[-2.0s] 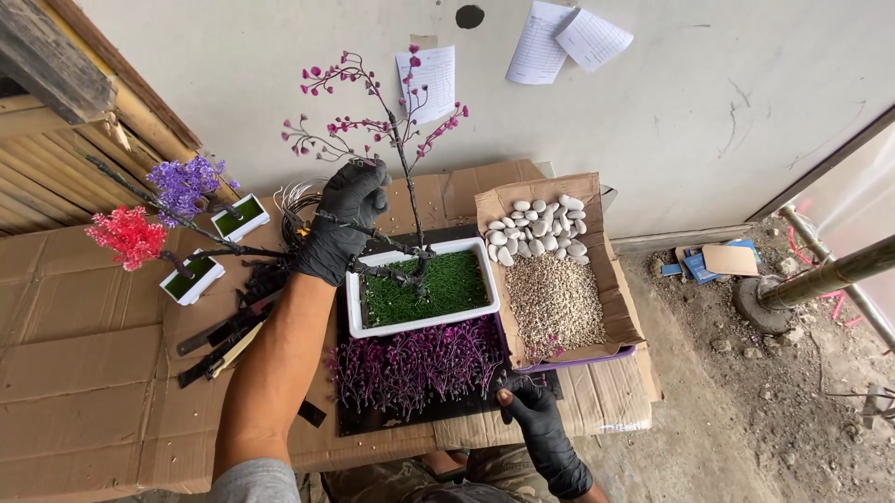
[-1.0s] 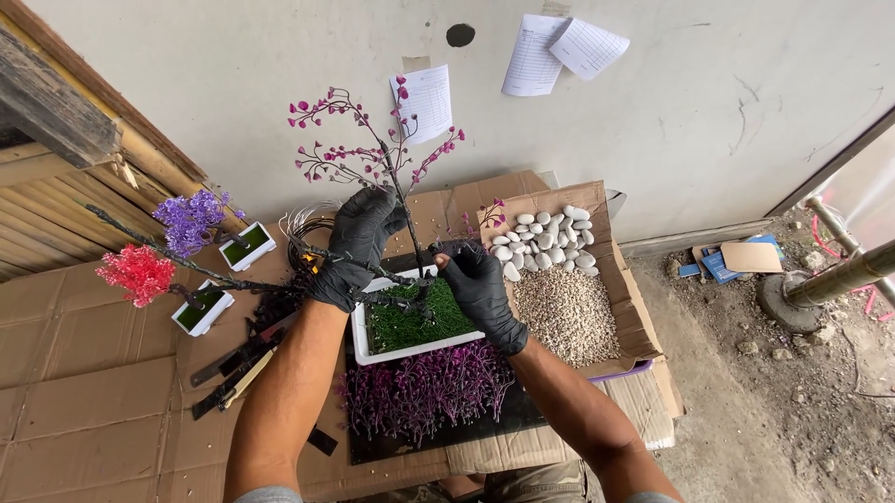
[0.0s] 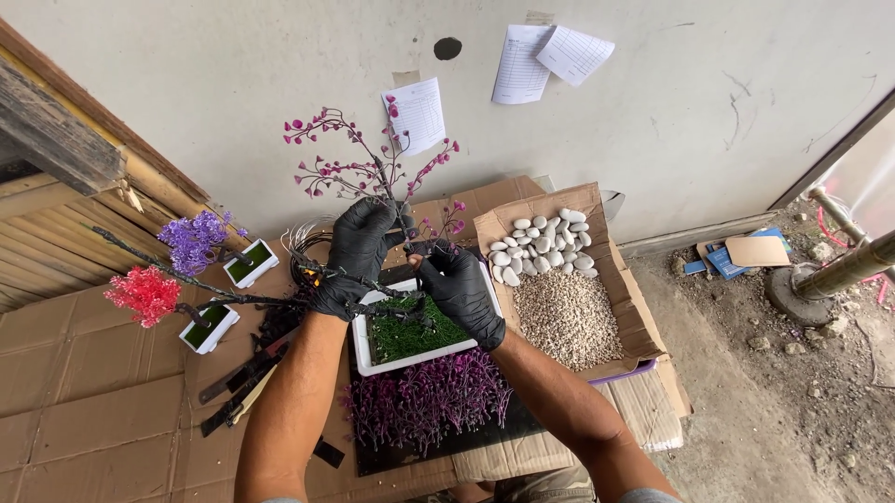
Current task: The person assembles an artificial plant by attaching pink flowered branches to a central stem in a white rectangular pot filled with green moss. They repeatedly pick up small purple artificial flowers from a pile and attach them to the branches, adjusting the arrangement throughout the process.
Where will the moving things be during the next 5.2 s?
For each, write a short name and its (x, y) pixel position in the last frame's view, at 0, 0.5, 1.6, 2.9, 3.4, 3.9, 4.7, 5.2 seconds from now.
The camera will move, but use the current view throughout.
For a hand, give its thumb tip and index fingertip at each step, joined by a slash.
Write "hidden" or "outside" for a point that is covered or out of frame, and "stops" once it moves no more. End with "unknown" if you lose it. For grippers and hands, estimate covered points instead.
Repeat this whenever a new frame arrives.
pink flowered sprig: (443, 224) (441, 222) (447, 224) (452, 195) (447, 200) (442, 190) (420, 190) (420, 200)
pink flowered sprig: (326, 179) (335, 174) (321, 207) (332, 211) stops
left hand: (397, 211)/(393, 200) (399, 211)/(395, 205) (401, 214)/(390, 204) (404, 247)/(414, 240) (411, 257)/(422, 252) (407, 263)/(420, 252) (421, 251)/(418, 239) (417, 253)/(414, 241)
right hand: (405, 261)/(408, 260) (405, 259)/(408, 256) (412, 261)/(413, 257) (415, 235)/(416, 237) (408, 238)/(410, 236) (412, 235)/(413, 235) (411, 239)/(413, 227) (401, 244)/(408, 239)

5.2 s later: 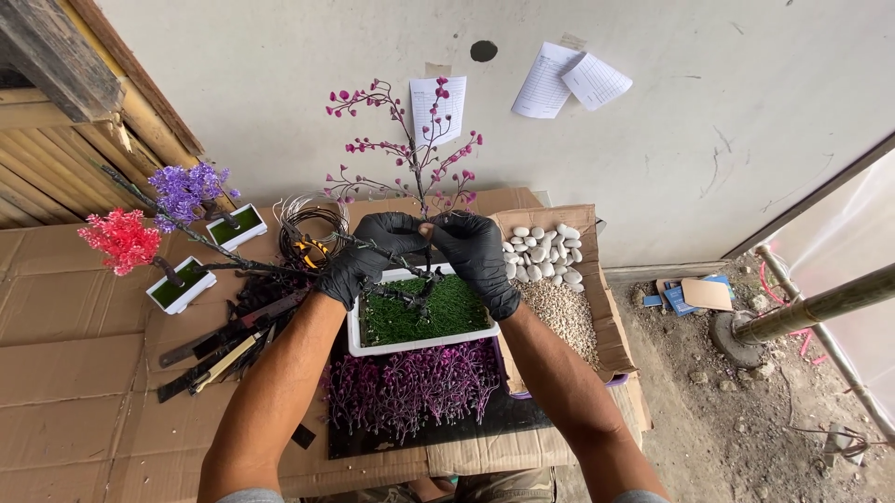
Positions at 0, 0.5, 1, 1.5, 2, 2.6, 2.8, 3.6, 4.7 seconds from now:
pink flowered sprig: (453, 189) (460, 181) (464, 187) (473, 191) (472, 192) (474, 201) stops
left hand: (430, 242)/(427, 230) (430, 244)/(429, 231) (431, 247)/(433, 228) (432, 250)/(434, 225) (434, 253)/(439, 223) (424, 263)/(433, 227) (404, 281)/(428, 229) (304, 347)/(312, 321) (343, 400)/(327, 410)
right hand: (420, 230)/(427, 226) (421, 229)/(430, 231) (418, 229)/(428, 231) (418, 234)/(430, 236) (424, 238)/(431, 236) (417, 248)/(429, 239) (436, 257)/(444, 252) (475, 449)/(478, 440) (444, 473)/(442, 465)

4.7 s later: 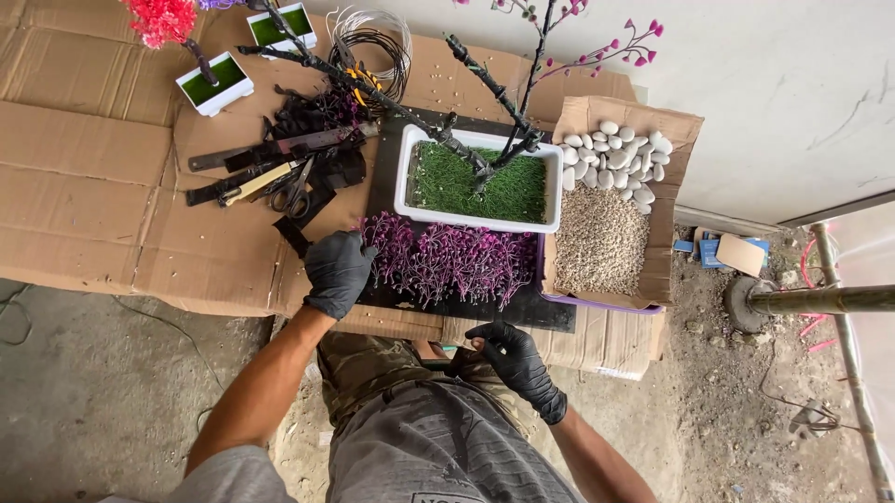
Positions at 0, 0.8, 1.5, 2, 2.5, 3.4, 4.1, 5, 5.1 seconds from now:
pink flowered sprig: hidden (364, 246) (397, 262) (436, 286) (465, 317) (582, 250) (576, 264) (556, 245) (552, 245)
left hand: (376, 247)/(359, 252) (374, 245)/(373, 242) (411, 265)/(406, 253) (429, 280)/(433, 270) (481, 334)/(479, 328) (492, 298)/(497, 288) (529, 280)/(521, 272) (506, 290)/(506, 283) (512, 288)/(508, 284)
right hand: (467, 338)/(465, 331) (436, 281)/(437, 271) (421, 303)/(419, 302) (446, 311)/(445, 316) (478, 340)/(482, 343) (547, 290)/(550, 301) (512, 281)/(516, 276) (500, 285)/(507, 281) (497, 286)/(506, 280)

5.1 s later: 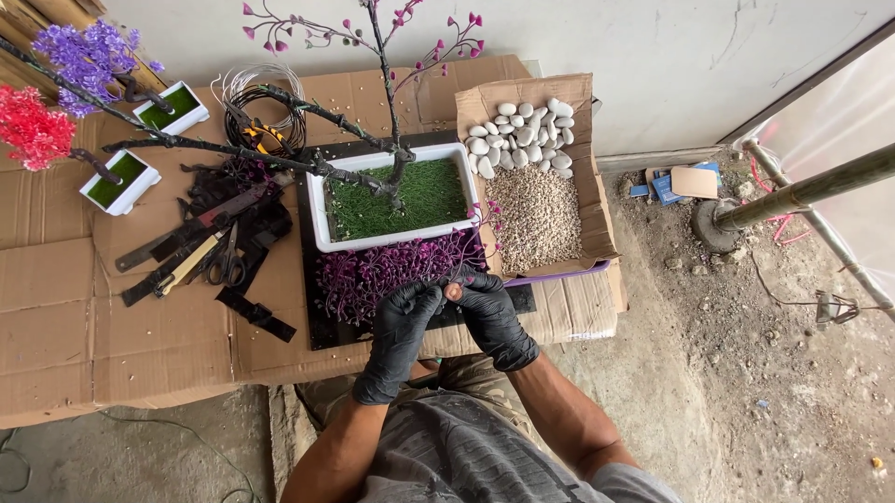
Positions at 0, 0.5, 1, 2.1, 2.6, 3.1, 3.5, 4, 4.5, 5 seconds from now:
pink flowered sprig: (477, 235) (455, 228) (453, 232) (471, 227) (481, 227) (492, 227) (519, 178) (470, 108) (458, 119) (460, 174)
left hand: (449, 288)/(447, 285) (437, 286)/(441, 287) (435, 283)/(436, 281) (444, 271)/(441, 269) (438, 262)/(433, 263) (439, 267)/(436, 268) (404, 229)/(405, 221) (390, 173)/(380, 144) (375, 165)/(361, 138) (333, 145)/(333, 132)
right hand: (439, 290)/(446, 282) (442, 287)/(446, 281) (453, 292)/(450, 287) (455, 289)/(467, 287) (457, 270)/(455, 256) (443, 266)/(443, 265) (466, 200)/(463, 208) (434, 129)/(437, 135) (463, 176)/(464, 172) (485, 211)/(484, 206)

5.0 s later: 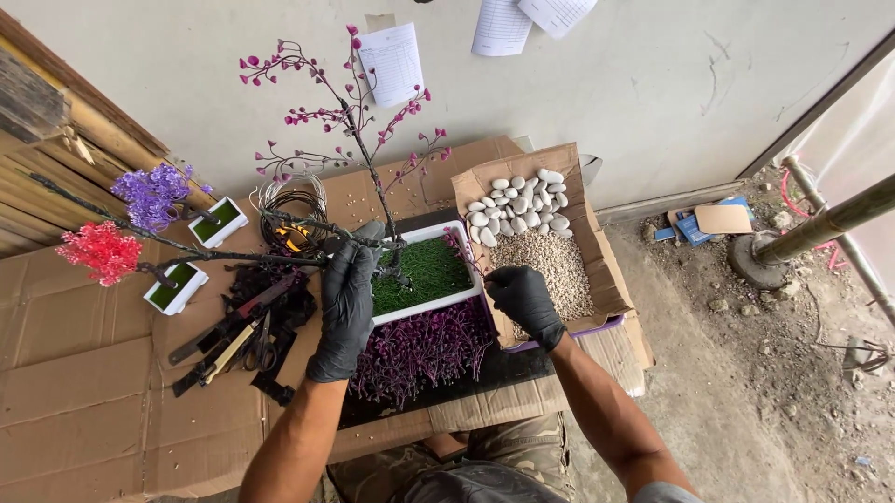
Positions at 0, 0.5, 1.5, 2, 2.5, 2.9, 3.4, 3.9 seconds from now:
pink flowered sprig: (460, 251) (467, 187) (385, 186) (380, 187) (387, 183) stops
left hand: (338, 245)/(342, 231) (377, 226)/(369, 204) (400, 233)/(388, 213) (399, 237)/(384, 217) (402, 239)/(385, 217) (404, 243)/(385, 219) (390, 244)/(374, 216) (404, 389)/(396, 332)
right hand: (487, 283)/(486, 279) (456, 223)/(457, 226) (392, 212)/(388, 212) (391, 214)/(388, 215) (393, 216)/(390, 217) (392, 215)/(391, 216) (415, 213)/(410, 216) (416, 421)/(394, 354)

